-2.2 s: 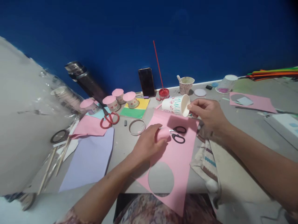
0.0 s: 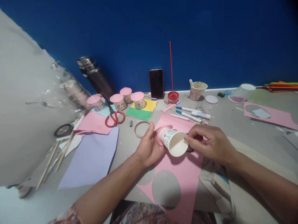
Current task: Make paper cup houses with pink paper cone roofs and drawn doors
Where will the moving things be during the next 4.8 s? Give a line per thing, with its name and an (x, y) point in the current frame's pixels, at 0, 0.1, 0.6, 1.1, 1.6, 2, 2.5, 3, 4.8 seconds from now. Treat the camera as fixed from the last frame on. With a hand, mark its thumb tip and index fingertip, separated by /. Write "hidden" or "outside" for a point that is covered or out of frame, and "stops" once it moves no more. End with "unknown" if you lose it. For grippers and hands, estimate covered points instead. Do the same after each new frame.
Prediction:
white paper cup with drawn door, flowers and grass: (174, 141) (174, 141) (173, 142) (172, 142) (173, 140) (172, 139) (174, 143) (174, 143) (178, 132)
pink paper cone roof: (161, 133) (161, 133) (160, 133) (159, 134) (162, 130) (163, 127) (165, 130) (164, 131) (164, 126)
left hand: (155, 120)/(171, 127) (155, 120)/(171, 127) (155, 122)/(172, 127) (155, 120)/(170, 127) (152, 119)/(171, 124) (150, 119)/(169, 123) (147, 119)/(165, 122) (150, 119)/(170, 127) (159, 131)/(162, 120)
right hand: (187, 135)/(192, 144) (186, 136)/(192, 144) (186, 136)/(191, 145) (185, 137)/(191, 145) (186, 136)/(191, 143) (185, 135)/(191, 144) (186, 141)/(187, 145) (186, 137)/(188, 142) (192, 128)/(195, 135)

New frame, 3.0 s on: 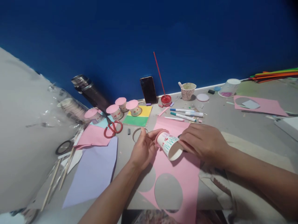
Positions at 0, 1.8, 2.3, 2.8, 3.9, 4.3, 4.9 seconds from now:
white paper cup with drawn door, flowers and grass: (169, 146) (172, 134) (172, 126) (172, 128) (169, 126) (171, 127) (179, 138)
pink paper cone roof: (160, 136) (158, 130) (159, 127) (160, 124) (167, 114) (173, 116) (184, 123)
left hand: (145, 125)/(165, 130) (154, 136)/(156, 125) unknown
right hand: (179, 139)/(183, 143) (184, 129)/(188, 136) (182, 124)/(190, 131) (183, 125)/(189, 132) (178, 135)/(181, 140) (177, 142)/(175, 144) (187, 117)/(183, 107)

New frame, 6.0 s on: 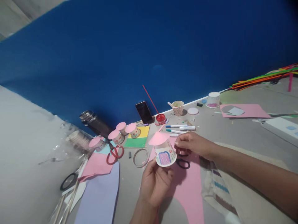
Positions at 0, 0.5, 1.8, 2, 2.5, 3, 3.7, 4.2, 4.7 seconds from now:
white paper cup with drawn door, flowers and grass: (165, 154) (162, 157) (174, 157) (176, 159) (174, 157) (170, 155) (173, 159) (174, 158) (161, 149)
pink paper cone roof: (159, 138) (152, 145) (174, 142) (176, 144) (170, 142) (168, 139) (173, 143) (172, 142) (153, 135)
left hand: (159, 158)/(160, 151) (157, 158)/(158, 153) (169, 163)/(171, 162) (172, 163)/(175, 163) (169, 161)/(169, 162) (165, 160)/(165, 160) (170, 164)/(171, 166) (167, 163)/(167, 162) (157, 162)/(157, 157)
right hand: (172, 147)/(177, 151) (171, 152)/(178, 161) (177, 130)/(177, 123) (174, 141)/(173, 126) (174, 137)/(174, 127) (178, 134)/(177, 134) (174, 142)/(174, 130) (175, 137)/(175, 129) (170, 153)/(176, 163)

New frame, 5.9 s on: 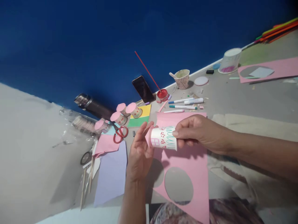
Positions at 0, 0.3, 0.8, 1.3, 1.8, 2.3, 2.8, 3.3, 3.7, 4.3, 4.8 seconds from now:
pink paper cone roof: (149, 137) (154, 133) (151, 139) (151, 142) (153, 134) (153, 135) (153, 134) (153, 134) (150, 138) stops
left hand: (141, 146)/(147, 124) (153, 143)/(152, 125) (138, 133)/(156, 126) (134, 135)/(155, 127) (160, 145)/(154, 127) (161, 140)/(150, 126) (160, 139)/(155, 128) (151, 138)/(154, 128) (144, 136)/(154, 128) stops
right hand: (171, 138)/(179, 145) (176, 140)/(180, 147) (172, 146)/(179, 150) (170, 154)/(177, 154) (172, 143)/(181, 148) (174, 145)/(180, 152) (176, 145)/(179, 154) (173, 145)/(176, 150) (171, 148)/(178, 153) (170, 147)/(176, 150) (170, 148)/(174, 152)

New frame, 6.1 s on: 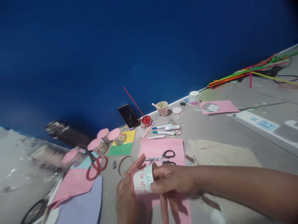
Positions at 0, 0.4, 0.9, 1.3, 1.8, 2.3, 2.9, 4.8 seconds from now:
white paper cup with drawn door, flowers and grass: (144, 180) (144, 178) (143, 178) (151, 184) (149, 186) (147, 180) (144, 182) (150, 163)
pink paper cone roof: (133, 184) (132, 182) (128, 181) (136, 184) (134, 185) (132, 179) (130, 186) (136, 172)
left hand: (126, 164)/(142, 158) (128, 164)/(140, 157) (124, 164)/(136, 157) (132, 167)/(145, 161) (126, 168)/(140, 159) (127, 168)/(140, 161) (119, 180)/(134, 160) (119, 182)/(130, 160)
right hand: (149, 191)/(142, 194) (145, 178)/(149, 183) (162, 198)/(152, 194) (162, 222)/(161, 205) outside/(161, 204) (156, 217)/(146, 187) (154, 204)/(140, 188) (154, 160)/(148, 165)

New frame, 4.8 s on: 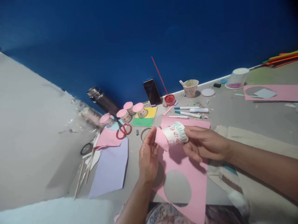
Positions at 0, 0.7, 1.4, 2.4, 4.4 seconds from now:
white paper cup with drawn door, flowers and grass: (176, 134) (175, 136) (172, 135) (177, 144) hidden
pink paper cone roof: (161, 139) (161, 139) (159, 136) (185, 164) hidden
left hand: (147, 142)/(154, 128) (165, 148)/(155, 131) (160, 146)/(158, 144) (168, 150)/(167, 152) unknown
right hand: (180, 132)/(172, 136) (179, 132)/(173, 136) (176, 135)/(167, 134) (180, 135)/(178, 149) (176, 143)/(180, 149)

